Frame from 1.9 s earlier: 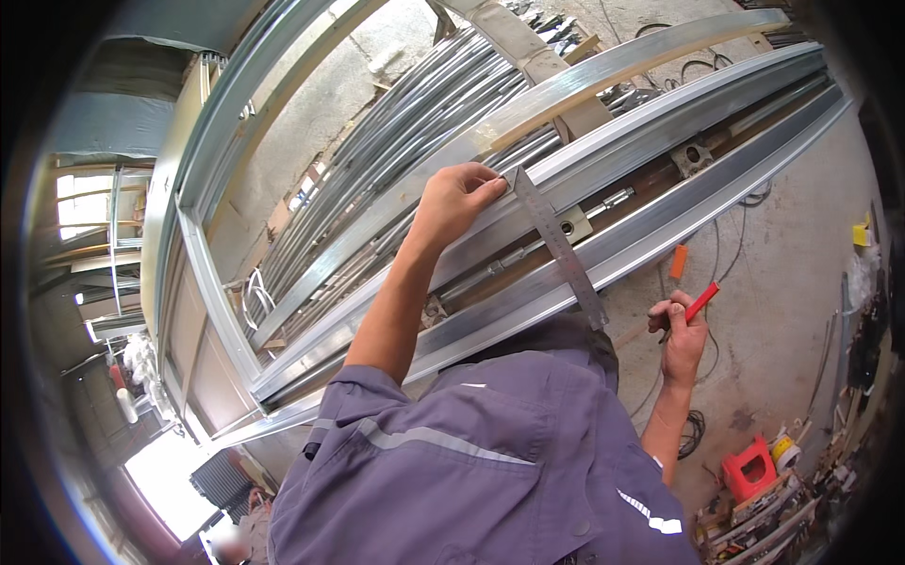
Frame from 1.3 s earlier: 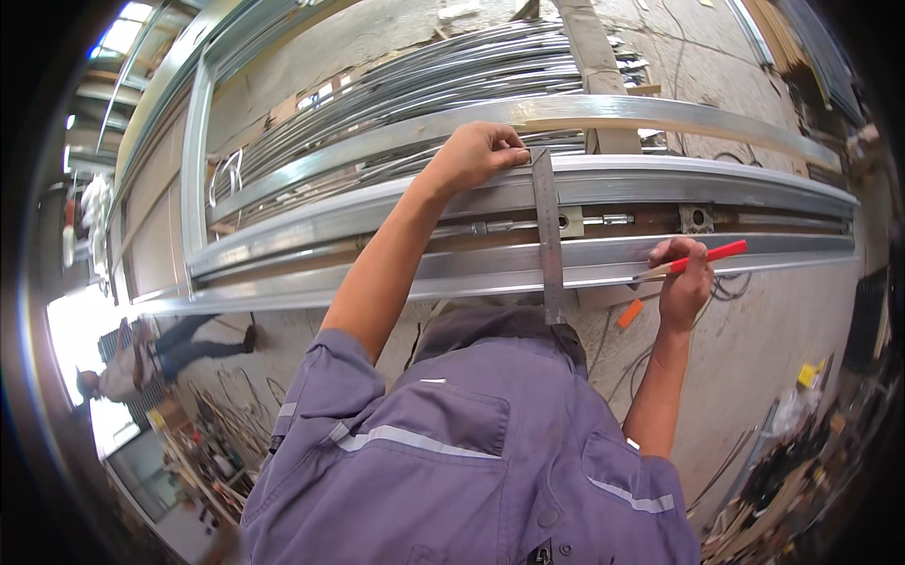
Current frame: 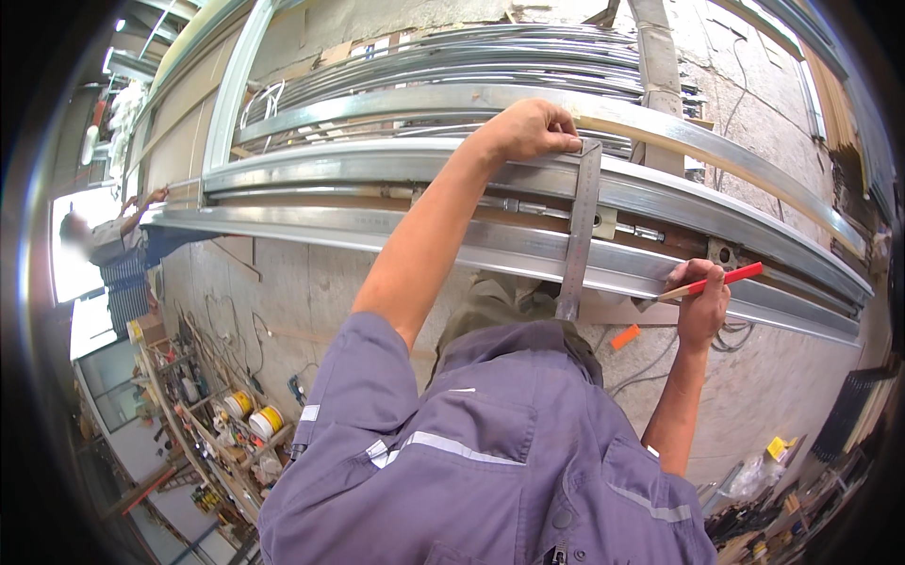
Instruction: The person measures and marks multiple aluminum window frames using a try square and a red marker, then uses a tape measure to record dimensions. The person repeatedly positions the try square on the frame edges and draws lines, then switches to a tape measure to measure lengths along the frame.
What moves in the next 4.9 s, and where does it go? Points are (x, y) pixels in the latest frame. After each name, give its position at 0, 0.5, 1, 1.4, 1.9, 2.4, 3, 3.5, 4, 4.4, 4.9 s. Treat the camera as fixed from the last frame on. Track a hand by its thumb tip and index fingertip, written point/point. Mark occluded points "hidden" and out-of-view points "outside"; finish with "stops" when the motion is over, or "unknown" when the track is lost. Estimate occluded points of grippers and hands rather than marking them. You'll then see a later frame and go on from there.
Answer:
red carpenter pencil: (711, 281) (715, 289) (715, 290) (712, 290) (689, 238) (667, 192) (666, 189) (666, 187) (664, 186) (666, 185) (664, 192)
right hand: (723, 267)/(689, 263) (729, 275)/(697, 266) (732, 278)/(699, 268) (733, 279)/(695, 270) (669, 213)/(660, 215) (639, 172)/(636, 177) (637, 168)/(636, 176) (635, 168)/(636, 173) (635, 170)/(635, 175) (636, 166)/(635, 172) (635, 176)/(631, 190)

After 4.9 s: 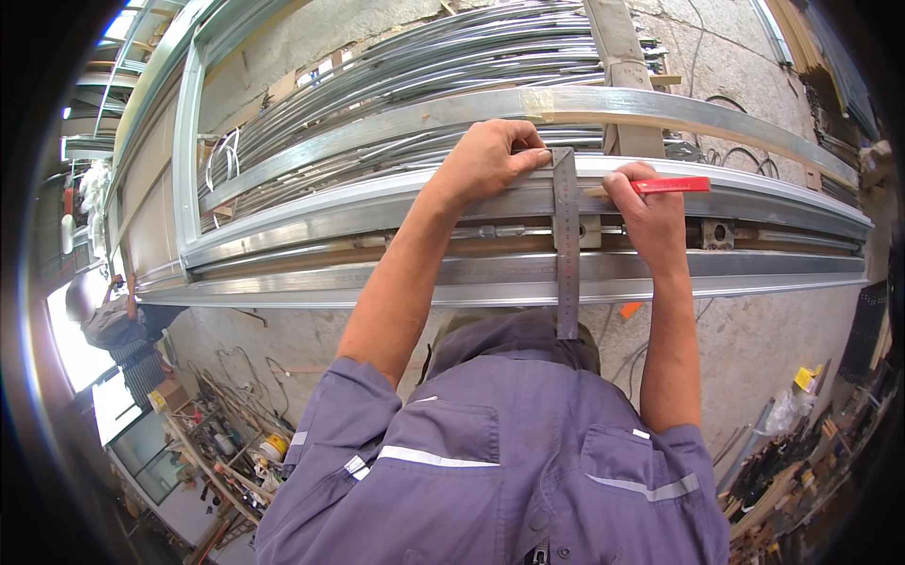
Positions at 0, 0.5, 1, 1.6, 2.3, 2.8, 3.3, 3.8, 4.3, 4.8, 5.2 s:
steel try square: (567, 223) (560, 210) (519, 167) (521, 137) (553, 118) (553, 120) (556, 120) (557, 115) (559, 120) (517, 119) (455, 161)
red carpenter pencil: (646, 186) (599, 285) (565, 278) (597, 276) (644, 330) (649, 329) (653, 326) (648, 330) (650, 330) (650, 317) (663, 154)
left hand: (548, 157)/(539, 154) (527, 140)/(525, 142) (404, 81)/(405, 88) (538, 155)/(538, 162) (571, 134)/(567, 146) (569, 131)/(567, 143) (570, 127)/(569, 142) (573, 132)/(568, 144) (576, 134)/(571, 148) (541, 135)/(535, 149) (498, 176)/(500, 175)
right hand: (613, 176)/(611, 189) (586, 291)/(579, 287) (544, 272)/(542, 263) (575, 258)/(565, 256) (640, 311)/(627, 294) (644, 314)/(634, 293) (642, 309)/(632, 292) (641, 315)/(633, 296) (646, 317)/(636, 297) (681, 311)/(635, 289) (642, 137)/(629, 165)

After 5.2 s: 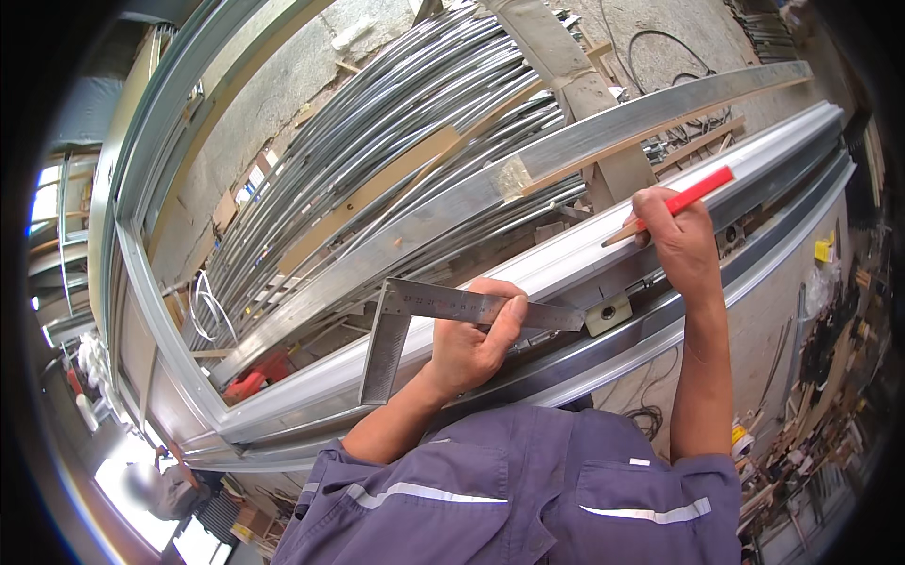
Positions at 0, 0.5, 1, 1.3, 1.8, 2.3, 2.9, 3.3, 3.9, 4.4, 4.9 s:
steel try square: (464, 305) (467, 301) (473, 299) (461, 291) (751, 321) (792, 332) (856, 238) (856, 159) hidden hidden hidden
red carpenter pencil: (670, 206) (660, 205) (661, 203) (741, 293) (685, 394) (734, 364) (771, 335) (814, 264) (825, 80) (783, 24) hidden
left hand: (516, 306)/(514, 297) (516, 303)/(517, 295) (521, 307)/(518, 297) (501, 286)/(500, 283) (759, 322)/(749, 317) (791, 347)/(787, 343) (858, 254)/(854, 252) (861, 170)/(857, 169) unknown
right hand: (644, 196)/(638, 228) (630, 196)/(631, 227) (642, 193)/(643, 223) (751, 275)/(723, 287) (679, 388)/(666, 392) (644, 413)/(640, 412) (767, 331)/(763, 330) (811, 263)/(807, 266) (824, 82)/(818, 79) (785, 30)/(786, 35) unknown

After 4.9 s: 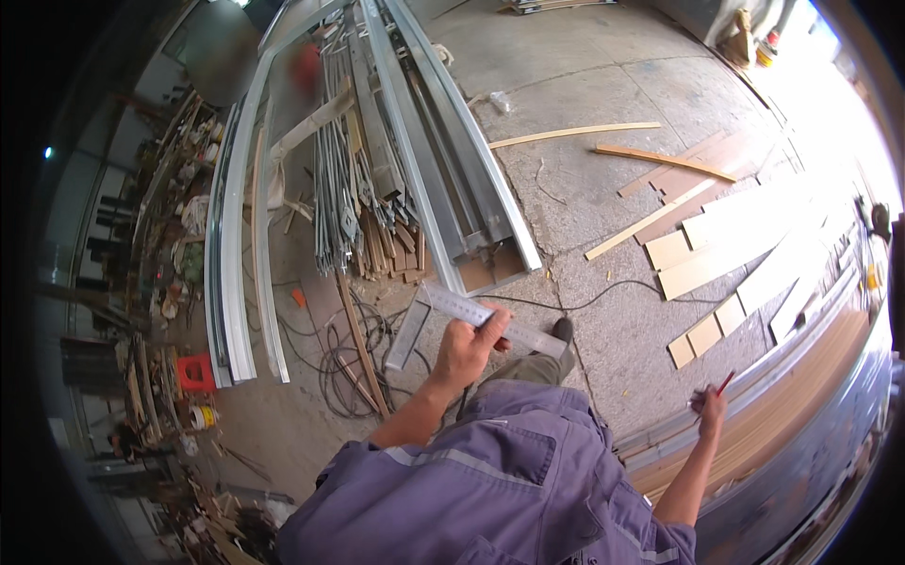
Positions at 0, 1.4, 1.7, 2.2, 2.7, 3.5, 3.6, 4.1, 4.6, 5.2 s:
steel try square: (478, 315) (467, 61) (432, 39) (397, 36) (393, 37) stops
red carpenter pencil: (721, 387) (542, 53) (481, 15) (426, 12) (423, 17) (413, 4) (410, 4) (392, 6) (394, 6) (373, 16)
left hand: (507, 314)/(513, 317) (478, 53)/(484, 57) (438, 22)/(445, 26) (383, 23)/(387, 29) (371, 46)/(370, 53) (367, 51)/(365, 56) (367, 50)/(365, 56) (371, 45)/(367, 56) stops
right hand: (710, 390)/(703, 391) (540, 58)/(535, 66) (477, 20)/(474, 31) (428, 15)/(429, 22) (425, 21)/(427, 27) (412, 10)/(413, 15) (409, 9)/(410, 14) (389, 10)/(387, 17) (389, 9)/(389, 18) (369, 20)/(373, 26)

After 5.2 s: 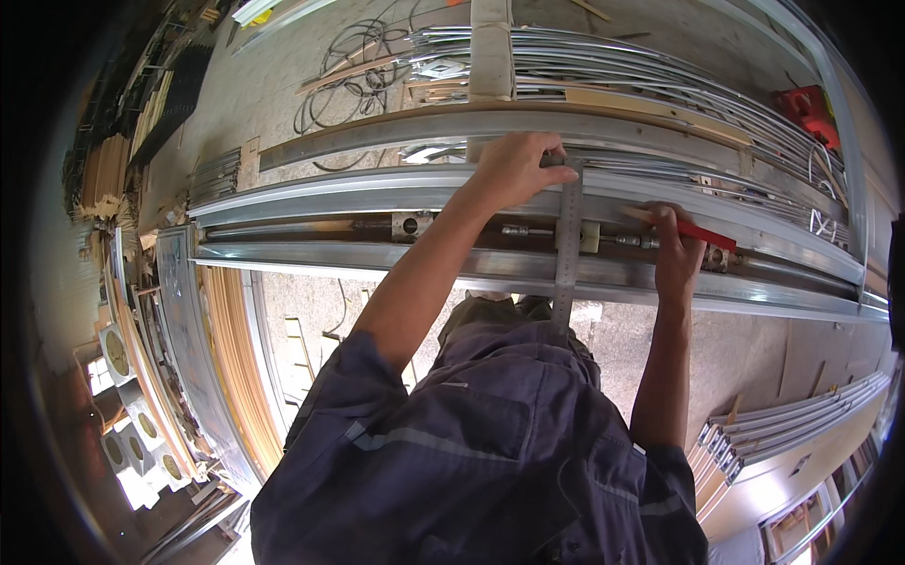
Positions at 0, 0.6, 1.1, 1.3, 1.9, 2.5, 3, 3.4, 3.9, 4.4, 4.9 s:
steel try square: (570, 226) (572, 224) (571, 224) (572, 223) (572, 224) (571, 224) (571, 225) (571, 224) (560, 226) (494, 161) (518, 157)
red carpenter pencil: (682, 227) (662, 207) (649, 196) (648, 194) (648, 194) (647, 193) (648, 199) (654, 204) (685, 286) stops
left hand: (573, 179)/(554, 160) (574, 179)/(557, 160) (572, 180)/(555, 160) (572, 180)/(555, 161) (574, 179)/(558, 162) (575, 178)/(556, 161) (575, 180)/(557, 162) (574, 180)/(557, 160) (563, 176)/(550, 161) (452, 106)/(450, 116) (466, 109)/(463, 117)
right hand: (667, 208)/(650, 210) (641, 189)/(630, 191) (625, 180)/(619, 181) (624, 178)/(618, 180) (625, 179)/(619, 179) (624, 177)/(617, 180) (626, 181)/(620, 183) (638, 190)/(626, 192) (679, 264)/(663, 260) (700, 274)/(673, 269) (695, 269)/(667, 268)

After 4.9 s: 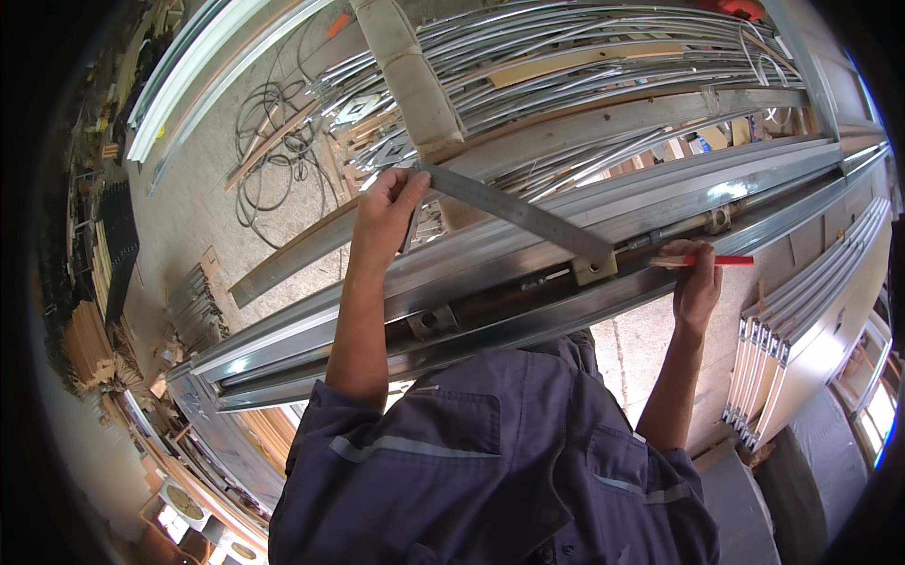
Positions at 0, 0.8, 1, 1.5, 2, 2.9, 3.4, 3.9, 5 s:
steel try square: (501, 205) (536, 176) (563, 187) (545, 182) (546, 166) stops
red carpenter pencil: (700, 260) (623, 252) (636, 255) (611, 257) (616, 254) (698, 288) (699, 288) (700, 286) (690, 289)
left hand: (425, 177)/(423, 183) (486, 120)/(472, 113) (509, 154)/(499, 155) (557, 200)/(547, 200) (569, 194)/(557, 206) (573, 195)/(557, 205) (571, 192)/(559, 204) (570, 190)/(556, 202) (566, 198)/(553, 206)
right hand: (704, 243)/(679, 252) (598, 264)/(589, 278) (606, 265)/(594, 285) (588, 273)/(581, 294) (598, 270)/(585, 273) (685, 280)/(670, 265) (686, 281)/(670, 264) (688, 279)/(669, 263) (699, 280)/(670, 269)

